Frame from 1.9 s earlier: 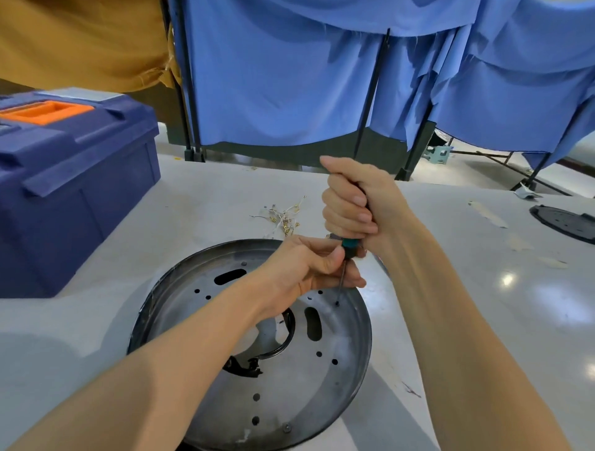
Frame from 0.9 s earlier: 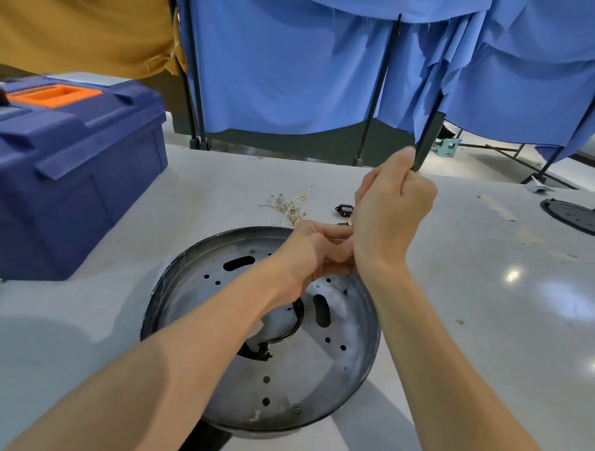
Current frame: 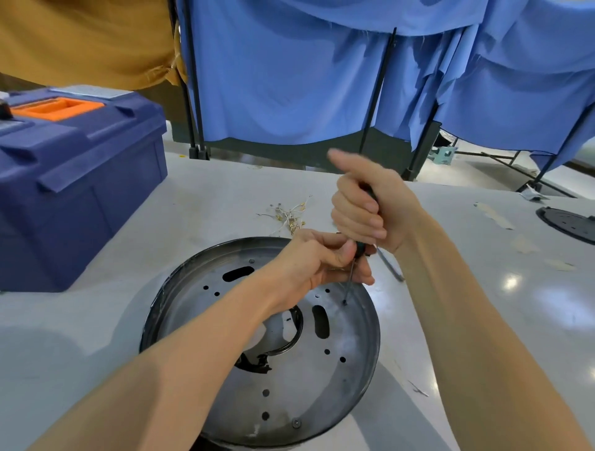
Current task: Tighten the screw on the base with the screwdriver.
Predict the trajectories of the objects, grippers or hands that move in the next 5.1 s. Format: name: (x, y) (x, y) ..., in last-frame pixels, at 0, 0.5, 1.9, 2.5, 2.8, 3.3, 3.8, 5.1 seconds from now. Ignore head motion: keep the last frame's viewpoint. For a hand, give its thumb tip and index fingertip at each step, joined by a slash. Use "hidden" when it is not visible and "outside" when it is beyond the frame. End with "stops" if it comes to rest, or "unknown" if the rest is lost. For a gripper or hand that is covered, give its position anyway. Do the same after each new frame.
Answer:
round black base with metal plate: (261, 340) (261, 340) (261, 340) (261, 340) (261, 340) (274, 322) (292, 312) (303, 260)
green-handled screwdriver: (360, 245) (357, 245) (364, 249) (392, 232) (407, 223) (416, 260) (424, 290) (430, 299)
left hand: (358, 247)/(370, 256) (354, 249)/(369, 255) (363, 262)/(374, 259) (355, 261)/(368, 249) (345, 247)/(348, 235) (266, 240)/(270, 232) (324, 212)/(302, 242) (346, 314)/(340, 257)
right hand: (327, 156)/(370, 205) (357, 157)/(356, 209) (378, 158)/(368, 213) (405, 165)/(361, 220) (436, 130)/(427, 175) (344, 265)/(368, 274) (374, 259)/(393, 258) (391, 225)/(383, 257)

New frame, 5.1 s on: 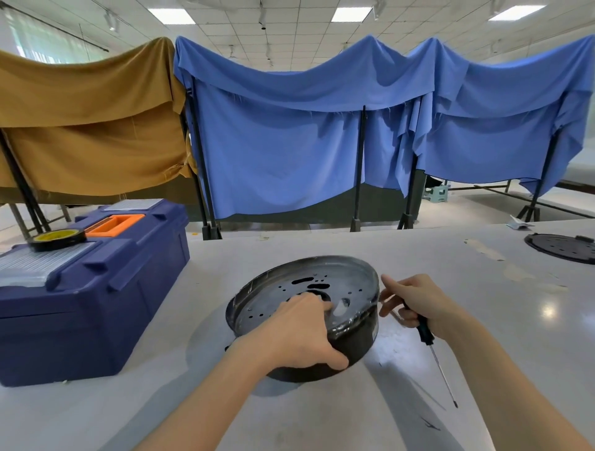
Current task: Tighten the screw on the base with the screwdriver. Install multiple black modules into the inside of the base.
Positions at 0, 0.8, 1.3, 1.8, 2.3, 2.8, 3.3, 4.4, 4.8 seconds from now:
round black base with metal plate: (303, 316) (309, 290) (311, 309) (302, 333) (294, 352) stops
green-handled screwdriver: (426, 337) (410, 338) (405, 345) (394, 349) (394, 331) (394, 273) (403, 283) (394, 298) (391, 303)
left hand: (349, 358)/(340, 310) (251, 247)/(285, 248) (242, 256)/(272, 278) (247, 338)/(247, 321) (235, 340)/(251, 318) (247, 311)/(248, 284) (257, 301)/(261, 280) (250, 299)/(260, 286) (245, 304)/(260, 286)
right hand: (380, 276)/(380, 305) (358, 285)/(365, 300) (361, 301)/(382, 306) (352, 318)/(365, 312) (365, 280)/(370, 299) (412, 258)/(410, 246) (405, 282)/(424, 284) (367, 293)/(373, 283) (360, 296)/(369, 290)

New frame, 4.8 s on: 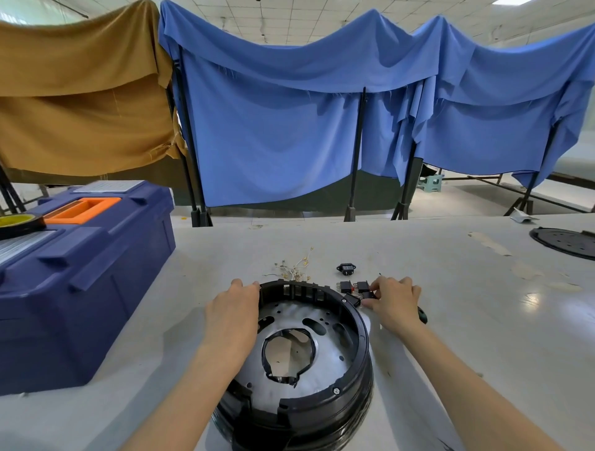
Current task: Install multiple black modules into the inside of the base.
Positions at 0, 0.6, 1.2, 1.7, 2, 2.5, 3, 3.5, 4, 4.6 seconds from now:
round black base with metal plate: (292, 367) (279, 382) (278, 382) (276, 379) (277, 381) (277, 382) (277, 382) (277, 383) stops
small black switch module: (370, 295) (378, 304) (348, 272) (340, 280) (343, 296) (334, 302) (332, 307) (327, 312) (327, 317) (325, 320)
left hand: (237, 303)/(254, 282) (236, 302)/(268, 280) (292, 292)/(293, 278) (281, 288)/(275, 256) (306, 311)/(294, 276) (331, 322)/(323, 282) (330, 320)/(322, 283) (334, 330)/(319, 277) (322, 323)/(316, 280) (297, 303)/(309, 280)
right hand: (363, 293)/(373, 286) (376, 312)/(381, 297) (348, 278)/(348, 268) (338, 288)/(340, 274) (346, 301)/(343, 288) (340, 310)/(333, 296) (337, 316)/(331, 302) (329, 304)/(326, 301) (334, 331)/(326, 309) (327, 328)/(326, 310)

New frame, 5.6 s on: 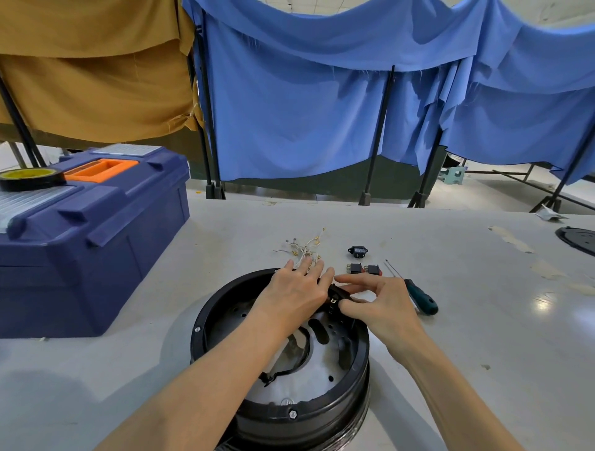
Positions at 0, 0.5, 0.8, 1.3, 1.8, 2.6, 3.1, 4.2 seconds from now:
round black base with metal plate: (281, 359) (280, 356) (280, 351) (279, 347) (278, 356) (281, 362) stops
small black switch module: (361, 282) (361, 282) (361, 282) (360, 280) (353, 281) (346, 289) (342, 289) (337, 295)
left hand: (311, 281)/(329, 254) (320, 299)/(330, 274) (320, 282)/(318, 256) (314, 275)/(307, 265) (319, 279)/(315, 270) (324, 282)/(317, 276) stops
right hand: (339, 306)/(333, 279) (338, 306)/(337, 301) (375, 270)/(369, 269) (354, 284)/(366, 287) (357, 292)/(352, 281) (350, 304)/(343, 292) (347, 302)/(340, 291) (345, 298)/(334, 295)

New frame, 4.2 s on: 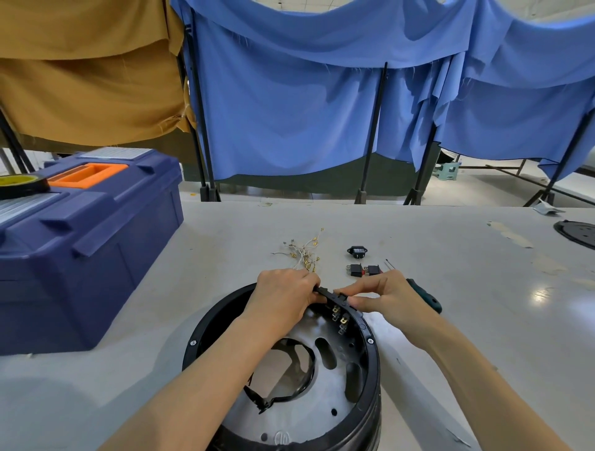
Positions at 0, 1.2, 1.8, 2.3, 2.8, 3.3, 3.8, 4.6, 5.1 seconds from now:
round black base with metal plate: (282, 372) (283, 374) (283, 369) (283, 368) (284, 368) (280, 367) (265, 361) (263, 365) (261, 365)
small black switch module: (340, 300) (334, 305) (330, 333) stops
small black switch module: (355, 270) (355, 270) (355, 270) (355, 270) (361, 269) (352, 292) (362, 318) (353, 311) (350, 316)
left hand: (325, 286)/(315, 281) (317, 284)/(311, 280) (326, 287)/(322, 265) (325, 292)/(299, 284) (325, 294)/(300, 287) (293, 288)/(270, 287) (315, 279)/(304, 249) (336, 315)/(333, 310) (337, 312)/(334, 310)
right hand: (348, 302)/(336, 299) (336, 298)/(339, 300) (341, 285)/(344, 297) (355, 270)/(352, 255) (358, 278)/(352, 256) (353, 310)/(341, 288) (372, 343)/(356, 318) (354, 327)/(350, 305) (352, 332)/(351, 316)

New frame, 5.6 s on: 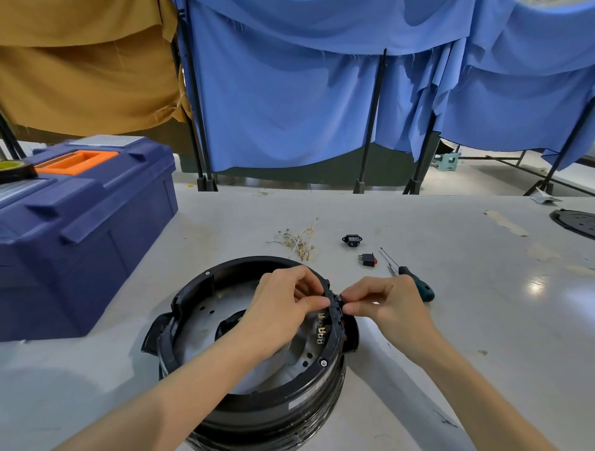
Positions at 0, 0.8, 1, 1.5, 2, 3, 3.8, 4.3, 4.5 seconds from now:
round black base with metal plate: (252, 351) (252, 352) (252, 352) (253, 353) (253, 350) (253, 339) (253, 343) stops
small black switch module: (337, 300) (335, 303) (334, 303) (334, 302) (333, 300) (319, 304) stops
small black switch module: (368, 259) (368, 259) (368, 259) (368, 259) (368, 259) (367, 264) (337, 284) stops
left hand: (328, 300)/(324, 292) (326, 297)/(329, 288) (327, 296)/(331, 291) (324, 294)/(328, 300) (325, 295)/(331, 296) (315, 269)/(316, 251) (322, 276)/(326, 262) (315, 280)/(325, 268) (317, 282)/(325, 269)
right hand: (343, 312)/(342, 303) (344, 308)/(343, 306) (343, 307)/(343, 307) (343, 307)/(341, 305) (354, 304)/(337, 305) (367, 267)/(361, 261) (340, 299)/(343, 285) (338, 296)/(340, 286) (338, 295)/(337, 285)

